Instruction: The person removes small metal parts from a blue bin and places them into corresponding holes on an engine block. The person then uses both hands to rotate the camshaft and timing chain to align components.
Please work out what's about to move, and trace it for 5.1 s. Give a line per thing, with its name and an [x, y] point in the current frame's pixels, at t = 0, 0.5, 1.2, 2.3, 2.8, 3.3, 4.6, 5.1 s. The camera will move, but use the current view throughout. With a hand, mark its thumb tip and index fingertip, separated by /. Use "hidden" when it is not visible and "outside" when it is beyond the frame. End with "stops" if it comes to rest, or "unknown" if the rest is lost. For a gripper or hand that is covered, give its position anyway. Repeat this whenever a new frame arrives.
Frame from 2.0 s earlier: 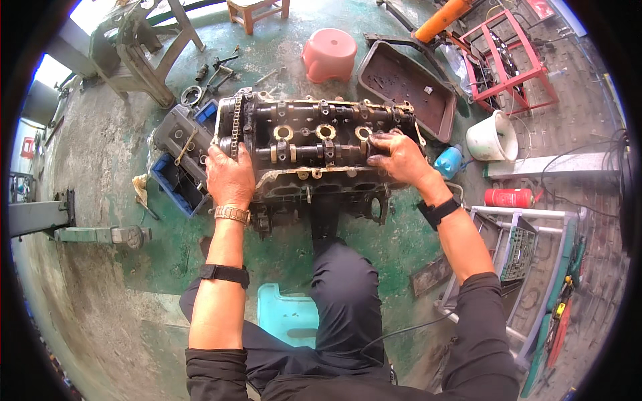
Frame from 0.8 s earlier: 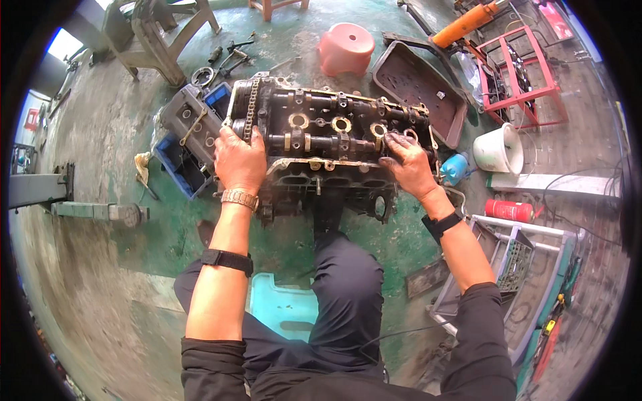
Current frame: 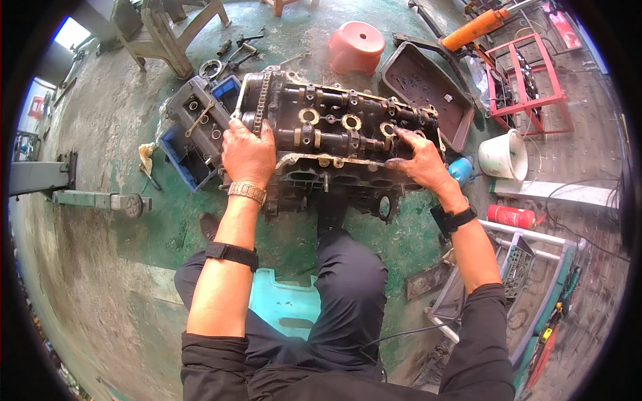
right hand: [392, 162]/[397, 129] [358, 156]/[355, 125] [355, 157]/[353, 128] [311, 145]/[309, 115] [308, 143]/[308, 118] [307, 149]/[309, 112] [337, 137]/[326, 111] [328, 127]/[317, 110]

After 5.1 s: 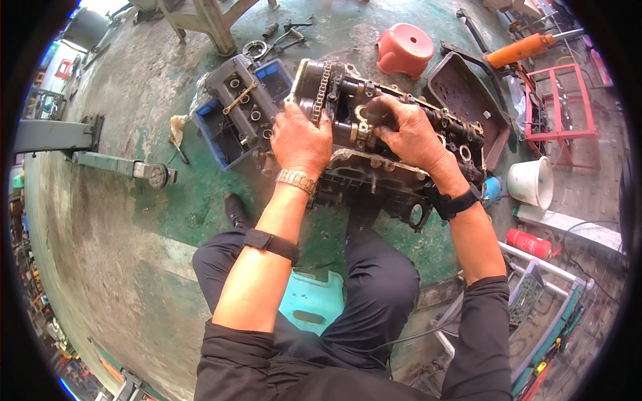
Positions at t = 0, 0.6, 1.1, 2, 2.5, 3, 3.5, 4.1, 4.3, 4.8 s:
right hand: [382, 128]/[375, 109] [378, 146]/[363, 132] [369, 141]/[367, 114] [368, 143]/[369, 119] [369, 143]/[370, 115] [368, 143]/[369, 115] [370, 144]/[371, 119] [370, 148]/[368, 116] [373, 148]/[372, 115] [380, 148]/[373, 115]

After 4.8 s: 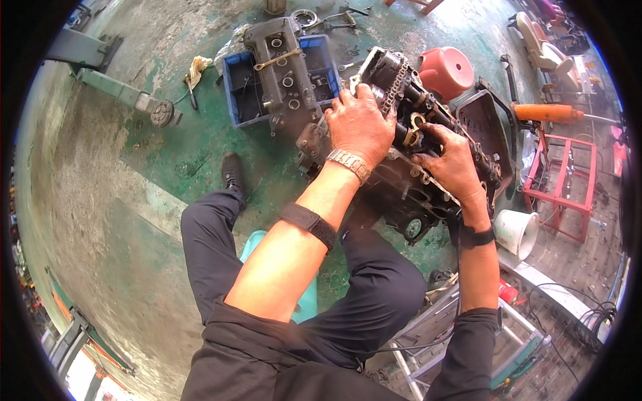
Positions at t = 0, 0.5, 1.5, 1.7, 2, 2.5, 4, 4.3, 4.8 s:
left hand: [389, 110]/[356, 87] [389, 110]/[357, 88] [388, 110]/[355, 86] [387, 110]/[353, 83] [380, 106]/[347, 82] [371, 100]/[341, 84] [365, 95]/[336, 80] stops
right hand: [420, 159]/[424, 127] [416, 158]/[420, 125] [415, 151]/[419, 125] [412, 153]/[416, 126] [404, 153]/[420, 122] [422, 161]/[444, 131] [391, 144]/[407, 121] [393, 144]/[409, 122] [395, 150]/[421, 119]

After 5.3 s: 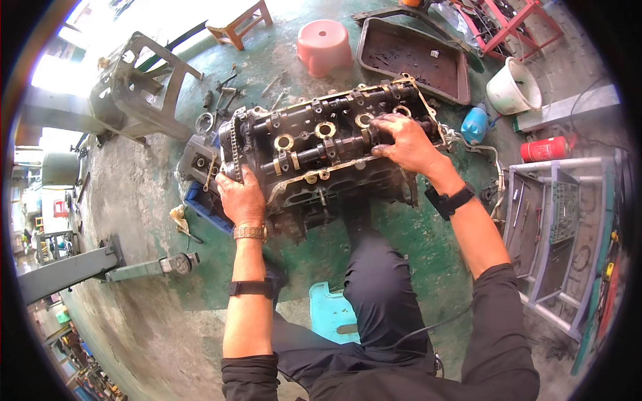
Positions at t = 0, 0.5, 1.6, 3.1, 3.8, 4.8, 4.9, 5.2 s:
right hand: [378, 151]/[374, 121] [379, 150]/[377, 115] [411, 139]/[406, 119] [413, 160]/[417, 150] [416, 148]/[420, 140] [415, 132]/[409, 115] stops

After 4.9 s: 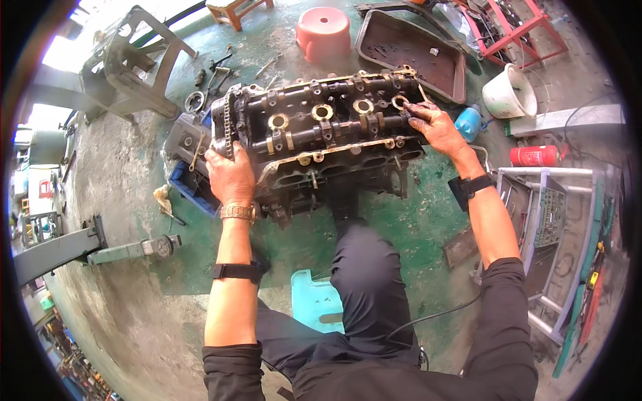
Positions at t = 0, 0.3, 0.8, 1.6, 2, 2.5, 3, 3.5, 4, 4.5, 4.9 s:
left hand: [235, 142]/[217, 152] [239, 143]/[215, 149] [242, 142]/[217, 149] [130, 262]/[151, 234] unknown
right hand: [411, 124]/[406, 107] [413, 121]/[407, 104] [408, 108]/[417, 92] [403, 102]/[416, 89] [401, 101]/[415, 89] [397, 104]/[412, 92] [397, 103]/[412, 91] [398, 101]/[412, 91] [399, 101]/[412, 92] [400, 102]/[413, 95] [399, 103]/[409, 101]

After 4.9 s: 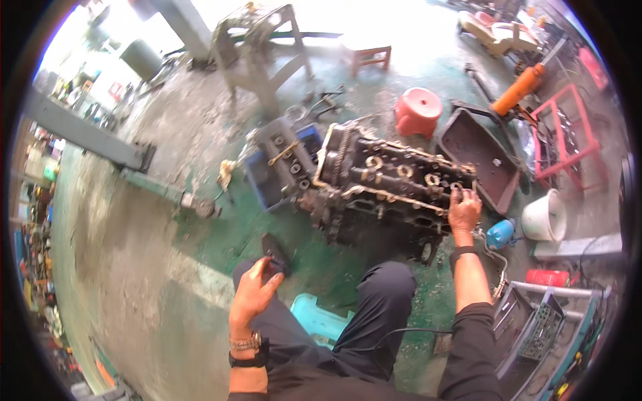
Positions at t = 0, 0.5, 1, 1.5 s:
left hand: [280, 277]/[271, 261] [288, 274]/[279, 260] [283, 275]/[278, 259] [292, 271]/[284, 255]
right hand: [455, 189]/[462, 191] [451, 191]/[460, 190] [479, 181]/[476, 183] [456, 191]/[456, 189]

